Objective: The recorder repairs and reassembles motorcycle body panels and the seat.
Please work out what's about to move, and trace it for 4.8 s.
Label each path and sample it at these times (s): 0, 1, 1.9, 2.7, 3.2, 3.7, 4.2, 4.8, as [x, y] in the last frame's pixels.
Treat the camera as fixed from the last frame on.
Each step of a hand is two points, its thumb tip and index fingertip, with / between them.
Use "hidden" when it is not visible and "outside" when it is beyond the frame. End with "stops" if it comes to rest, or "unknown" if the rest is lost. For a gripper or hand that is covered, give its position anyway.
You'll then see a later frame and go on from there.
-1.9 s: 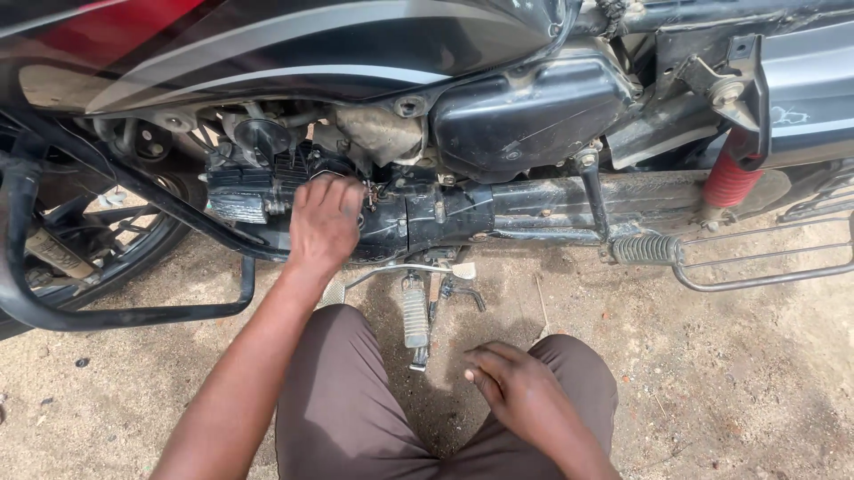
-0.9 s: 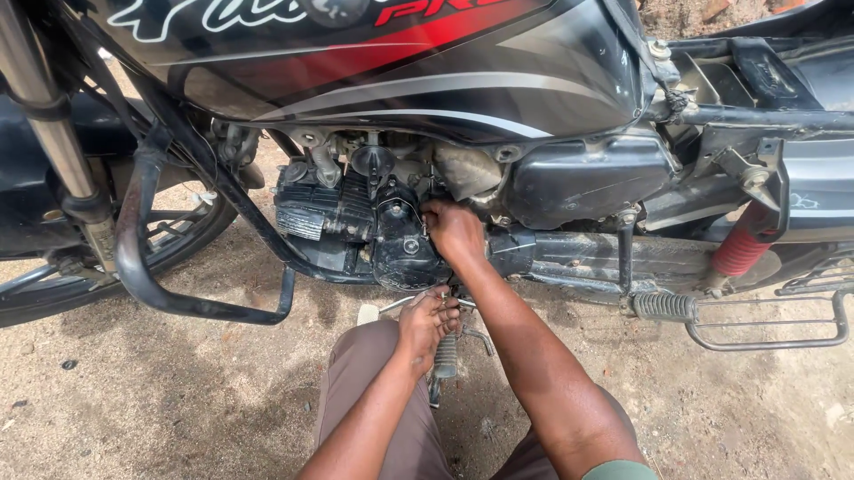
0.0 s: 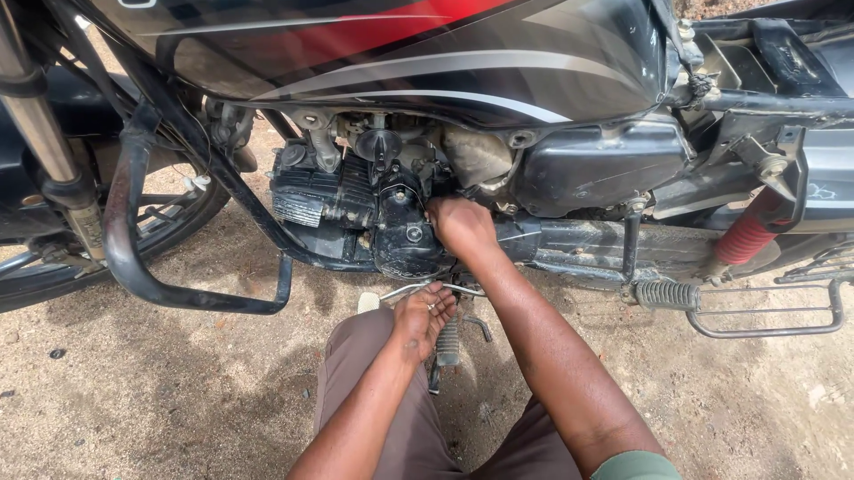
handful of small metal screws: [434, 308] [431, 298] [442, 294] [442, 297] [443, 298] [446, 295] [458, 301] [453, 310]
left hand: [435, 294]/[442, 284] [433, 288]/[439, 277] [445, 284]/[451, 274] [445, 288]/[452, 277] [446, 287]/[454, 281] [436, 287]/[453, 280] [453, 289]/[466, 288] [467, 288]/[474, 285]
right hand: [433, 211]/[432, 210] [574, 217]/[577, 212] [587, 210]/[577, 221] [583, 216]/[573, 225] [573, 215]/[562, 225] [503, 267]/[502, 262] [467, 301]/[468, 293] [516, 273]/[516, 265]

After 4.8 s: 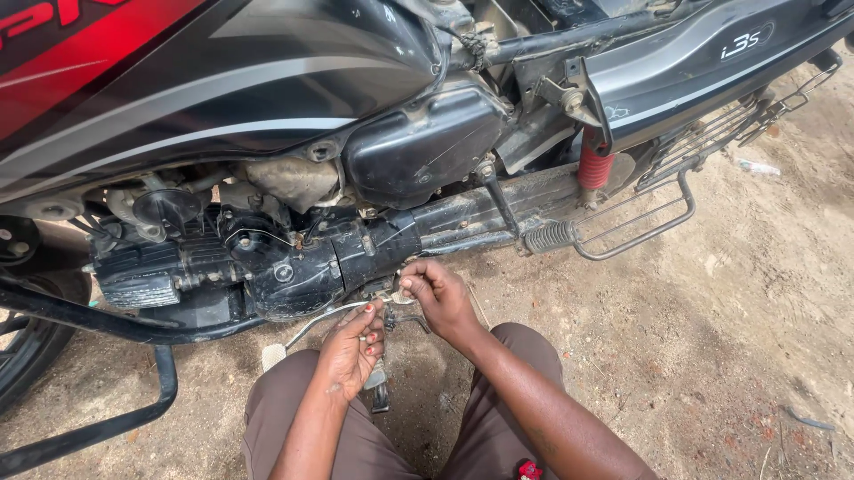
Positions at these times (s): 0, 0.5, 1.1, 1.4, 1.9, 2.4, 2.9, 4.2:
small metal screw: [399, 273] [436, 115] hidden hidden hidden hidden hidden hidden
left hand: [370, 309]/[378, 303] [357, 304]/[364, 301] [356, 308]/[361, 303] [355, 308]/[362, 304] [356, 307]/[363, 304] [349, 330]/[345, 314] [349, 309]/[354, 306] [330, 297]/[359, 291]
right hand: [407, 279]/[405, 271] [443, 118]/[443, 106] [430, 124]/[436, 116] [429, 117]/[439, 120] [435, 113]/[448, 119] [435, 117]/[450, 119] [424, 120]/[436, 125] [390, 216]/[394, 213]

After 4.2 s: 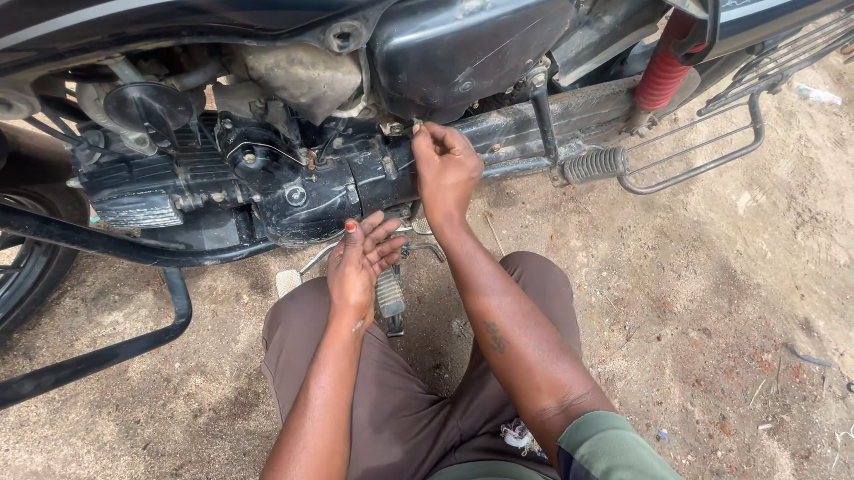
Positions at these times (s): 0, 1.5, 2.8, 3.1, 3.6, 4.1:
small metal screw: hidden hidden [676, 48] [628, 6] [623, 1] outside
left hand: [350, 221]/[380, 215] [359, 224]/[384, 224] [566, 125]/[578, 111] [559, 110]/[555, 106] [556, 113]/[546, 113] [552, 111]/[548, 109]
right hand: [420, 129]/[423, 127] [393, 142]/[391, 147] [643, 76]/[645, 64] [596, 41]/[604, 22] [597, 30]/[607, 19] [624, 129]/[628, 118]

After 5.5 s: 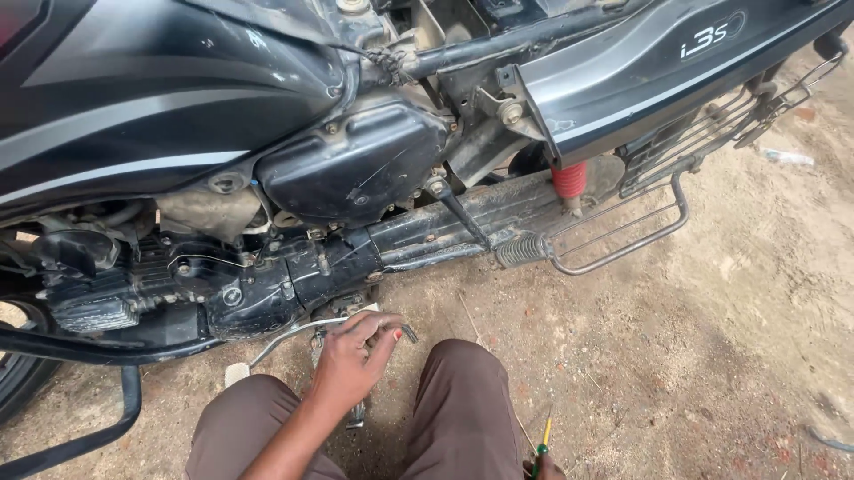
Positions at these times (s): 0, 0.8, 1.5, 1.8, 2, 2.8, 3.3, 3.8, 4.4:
green-handled screwdriver with yellow shaft: [543, 444] [543, 213] [537, 214] [541, 212] [539, 213] [535, 216] [420, 310] [416, 311] [410, 299]
small metal screw: [452, 127] [452, 127] [477, 124] [479, 125] [480, 122] [476, 120] hidden hidden hidden
left hand: [395, 332]/[400, 321] [491, 145]/[502, 135] [509, 181]/[524, 174] [517, 179]/[522, 179] [519, 182]/[534, 175] [505, 169]/[524, 167] [380, 250]/[386, 233] [376, 250]/[380, 230] [407, 274]/[413, 272]
right hand: [544, 446]/[540, 463] [558, 266]/[569, 240] [564, 245]/[553, 263] [555, 268]/[569, 229] [571, 249]/[568, 253] [544, 235]/[535, 217] [433, 370]/[444, 327] [425, 364]/[432, 323] [391, 378]/[420, 324]

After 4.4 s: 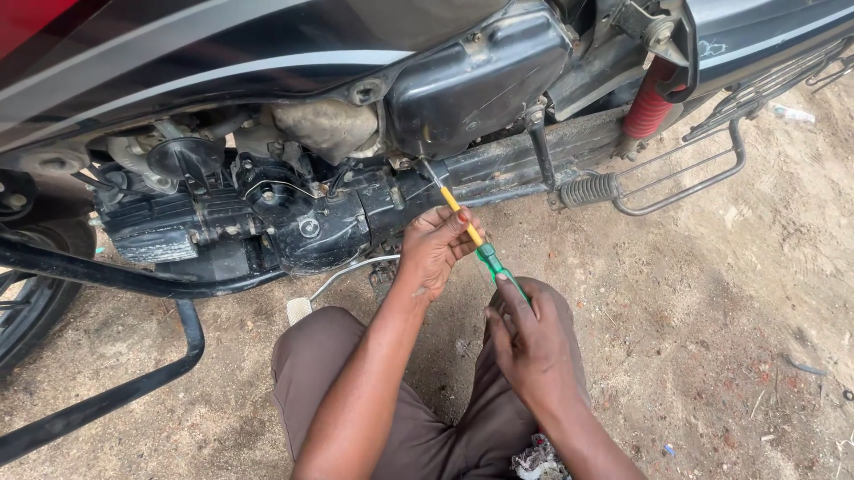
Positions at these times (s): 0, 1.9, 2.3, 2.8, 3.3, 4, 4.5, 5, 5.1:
green-handled screwdriver with yellow shaft: [479, 241] [472, 237] [470, 239] [455, 250] [467, 252] [457, 249] [458, 250] [505, 259] [503, 250]
left hand: [462, 217]/[467, 215] [454, 206]/[459, 208] [448, 204]/[452, 195] [444, 198]/[424, 168] [441, 196]/[426, 168] [435, 197]/[418, 168] [444, 201]/[433, 176] [451, 194]/[457, 181] [458, 192]/[465, 178]

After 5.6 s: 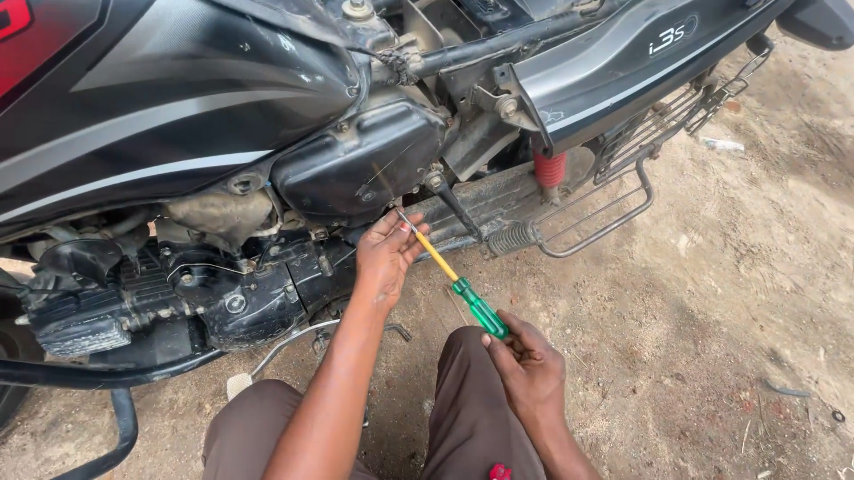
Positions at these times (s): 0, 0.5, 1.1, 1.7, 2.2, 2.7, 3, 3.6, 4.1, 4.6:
green-handled screwdriver with yellow shaft: [454, 277] [444, 274] [450, 279] [451, 280] [447, 285] [462, 276] [444, 230] [449, 220] [445, 219] [451, 228]
small metal screw: [343, 127] [343, 127] [343, 127] [343, 127] [343, 127] [343, 127] [343, 127] [343, 127] [357, 127] [360, 127]
left hand: [405, 224]/[408, 211] [399, 223]/[403, 210] [432, 257]/[441, 249] [437, 259]/[443, 248] [434, 264]/[442, 247] [414, 239]/[419, 220] [380, 175]/[372, 144] [389, 167]/[382, 138] [400, 168]/[393, 133] [409, 173]/[397, 134]
right hand: [487, 341]/[500, 315] [475, 339]/[483, 310] [497, 328]/[485, 331] [474, 337]/[484, 308] [473, 322]/[468, 310] [500, 322]/[490, 305] [493, 309]/[511, 270] [497, 311]/[486, 273] [489, 315]/[487, 273] [493, 323]/[494, 280]

